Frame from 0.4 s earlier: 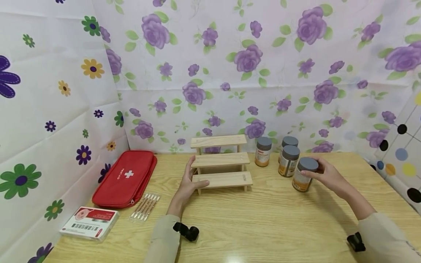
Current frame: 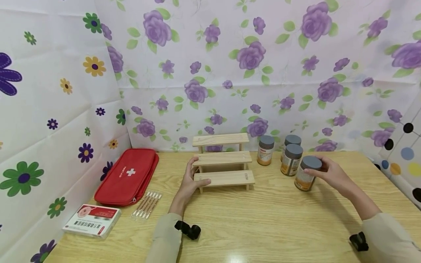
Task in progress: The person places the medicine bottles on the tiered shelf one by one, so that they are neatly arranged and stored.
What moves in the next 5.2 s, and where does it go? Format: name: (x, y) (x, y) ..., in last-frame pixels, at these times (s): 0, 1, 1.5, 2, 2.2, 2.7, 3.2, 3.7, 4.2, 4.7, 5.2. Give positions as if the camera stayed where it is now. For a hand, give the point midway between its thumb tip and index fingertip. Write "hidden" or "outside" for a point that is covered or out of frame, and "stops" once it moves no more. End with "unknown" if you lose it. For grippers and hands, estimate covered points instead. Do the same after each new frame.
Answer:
gray-capped medicine bottle: (308, 174) (292, 160) (267, 144) (240, 132) (227, 129) (210, 127) (206, 128) stops
right hand: (302, 161) (287, 146) (263, 130) (236, 119) (223, 117) (206, 115) (202, 116) (202, 116) (214, 119) (237, 126) (262, 134)

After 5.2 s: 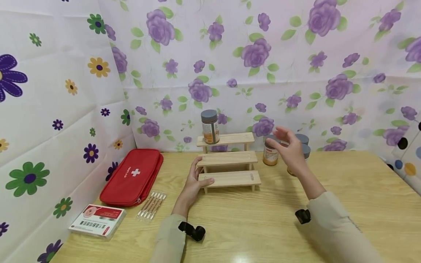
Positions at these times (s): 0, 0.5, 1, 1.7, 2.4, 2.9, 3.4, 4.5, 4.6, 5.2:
gray-capped medicine bottle: (299, 160) (299, 160) (299, 160) (299, 160) (299, 160) (299, 160) (299, 159) (290, 145) (287, 140) (262, 128)
right hand: (268, 133) (290, 136) (300, 138) (298, 143) (297, 146) (296, 147) (297, 146) (288, 130) (284, 125) (258, 114)

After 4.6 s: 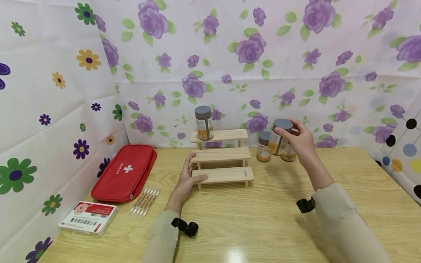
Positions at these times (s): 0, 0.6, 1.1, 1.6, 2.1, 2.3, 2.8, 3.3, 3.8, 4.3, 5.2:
gray-capped medicine bottle: (280, 137) (255, 124) (238, 120) stops
right hand: (278, 122) (252, 110) (234, 107) (232, 108) (232, 107) (232, 108) (238, 107) (255, 116) (270, 127) (271, 132) (266, 134)

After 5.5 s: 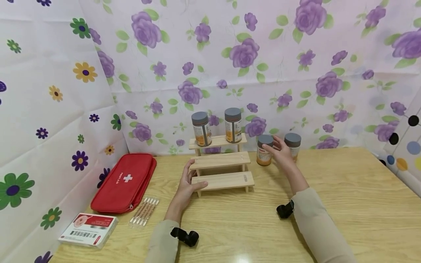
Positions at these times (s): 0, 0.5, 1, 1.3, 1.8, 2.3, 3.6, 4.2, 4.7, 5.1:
gray-capped medicine bottle: (264, 150) (264, 150) (264, 151) (264, 151) (265, 146) (267, 138) (230, 138) (211, 146) (206, 148) (205, 149)
right hand: (265, 139) (262, 139) (262, 139) (262, 139) (264, 134) (267, 127) (228, 127) (208, 135) (204, 138) (203, 139)

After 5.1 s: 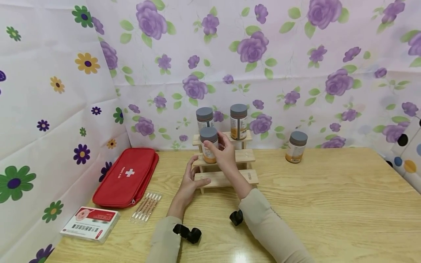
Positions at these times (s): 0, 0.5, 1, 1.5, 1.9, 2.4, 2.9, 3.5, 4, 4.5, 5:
right hand: (208, 135) (209, 135) (213, 130) (230, 123) (257, 126) (288, 129) (295, 130) (295, 132) (295, 134) (294, 132) (290, 128)

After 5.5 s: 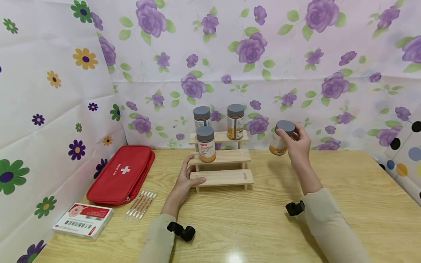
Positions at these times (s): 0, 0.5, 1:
gray-capped medicine bottle: (282, 138) (267, 137) (248, 138)
right hand: (280, 125) (265, 124) (247, 125)

